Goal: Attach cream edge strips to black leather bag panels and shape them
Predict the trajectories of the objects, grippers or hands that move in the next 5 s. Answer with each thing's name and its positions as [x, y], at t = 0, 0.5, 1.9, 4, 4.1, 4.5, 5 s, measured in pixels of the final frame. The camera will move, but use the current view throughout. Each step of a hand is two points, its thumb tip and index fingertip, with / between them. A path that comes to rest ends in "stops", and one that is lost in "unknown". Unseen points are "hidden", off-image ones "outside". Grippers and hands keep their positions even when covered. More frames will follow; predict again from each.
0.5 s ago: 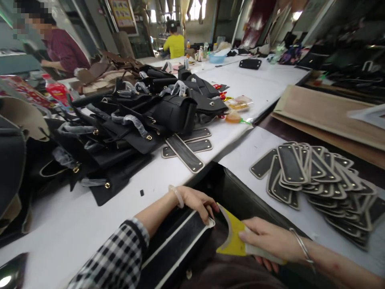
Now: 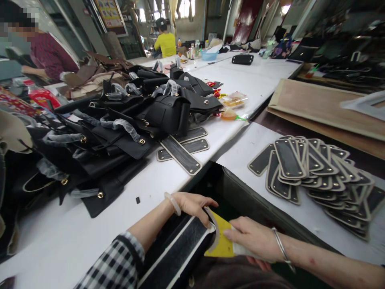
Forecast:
yellow notched scraper tool: [224, 239] [220, 239] [209, 242] [212, 205] [210, 203] [192, 197] [189, 201]
black bag with white-edged base: [179, 254] [180, 249] [181, 247] [174, 264] [172, 272] [179, 257] [182, 255]
left hand: [211, 235]/[219, 207] [212, 233]/[219, 205] [203, 227]/[222, 201] [194, 215]/[200, 206] [193, 215]/[200, 206] [194, 210]/[201, 220] [195, 209]/[205, 217]
right hand: [226, 233]/[232, 243] [224, 234]/[228, 245] [215, 236]/[215, 252] [204, 212]/[194, 220] [209, 209]/[198, 220] [181, 200]/[183, 210] unknown

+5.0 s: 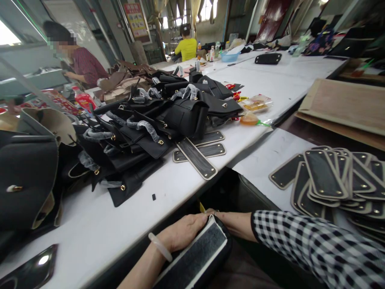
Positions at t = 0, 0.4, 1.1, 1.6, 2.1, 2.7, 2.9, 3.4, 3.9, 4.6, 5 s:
yellow notched scraper tool: [202, 205] [200, 210] [233, 222] [222, 216] [223, 220] [229, 232] [229, 236] [232, 217] [209, 221] [168, 249] [145, 273]
black bag with white-edged base: [194, 258] [196, 258] [195, 261] [198, 258] [200, 257] [201, 266] [198, 269] [192, 263] [189, 263] [185, 273] [173, 280]
left hand: [209, 215]/[219, 225] [208, 217]/[215, 230] [209, 217]/[211, 214] [206, 219]/[201, 196] [209, 219]/[212, 215] [211, 222]/[217, 215] [209, 219]/[212, 212] [211, 220]/[210, 235] [117, 287]/[145, 265] outside/[122, 284] outside

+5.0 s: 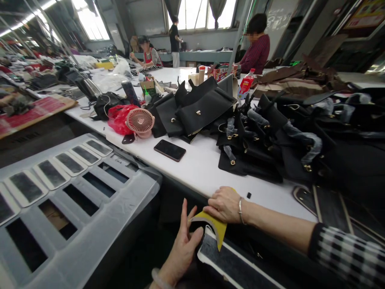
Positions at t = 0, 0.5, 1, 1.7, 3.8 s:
yellow notched scraper tool: [217, 226] [217, 229] [222, 234] [251, 248] [204, 275]
black bag with white-edged base: [238, 267] [236, 265] [240, 268] [256, 285] hidden
left hand: [198, 226]/[183, 203] [201, 229]/[202, 213] [204, 231]/[208, 218] [210, 224]/[218, 226] unknown
right hand: [204, 208]/[215, 210] [201, 213]/[212, 210] [204, 216]/[215, 215] [243, 220]/[250, 241] [198, 261]/[177, 267]

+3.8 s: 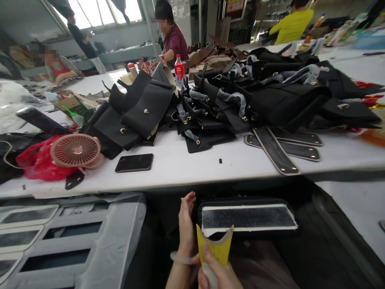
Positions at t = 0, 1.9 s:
yellow notched scraper tool: [217, 250] [230, 243]
right hand: [206, 244]/[193, 265] [224, 242]/[217, 270]

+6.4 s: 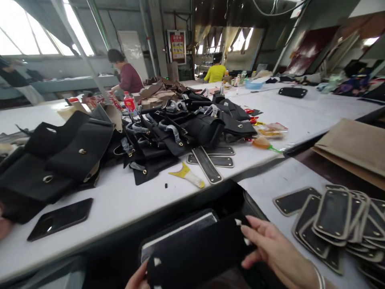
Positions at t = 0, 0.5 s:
black studded leather base panel: [199, 254] [184, 243]
right hand: [239, 224]/[234, 223] [214, 217]/[222, 228]

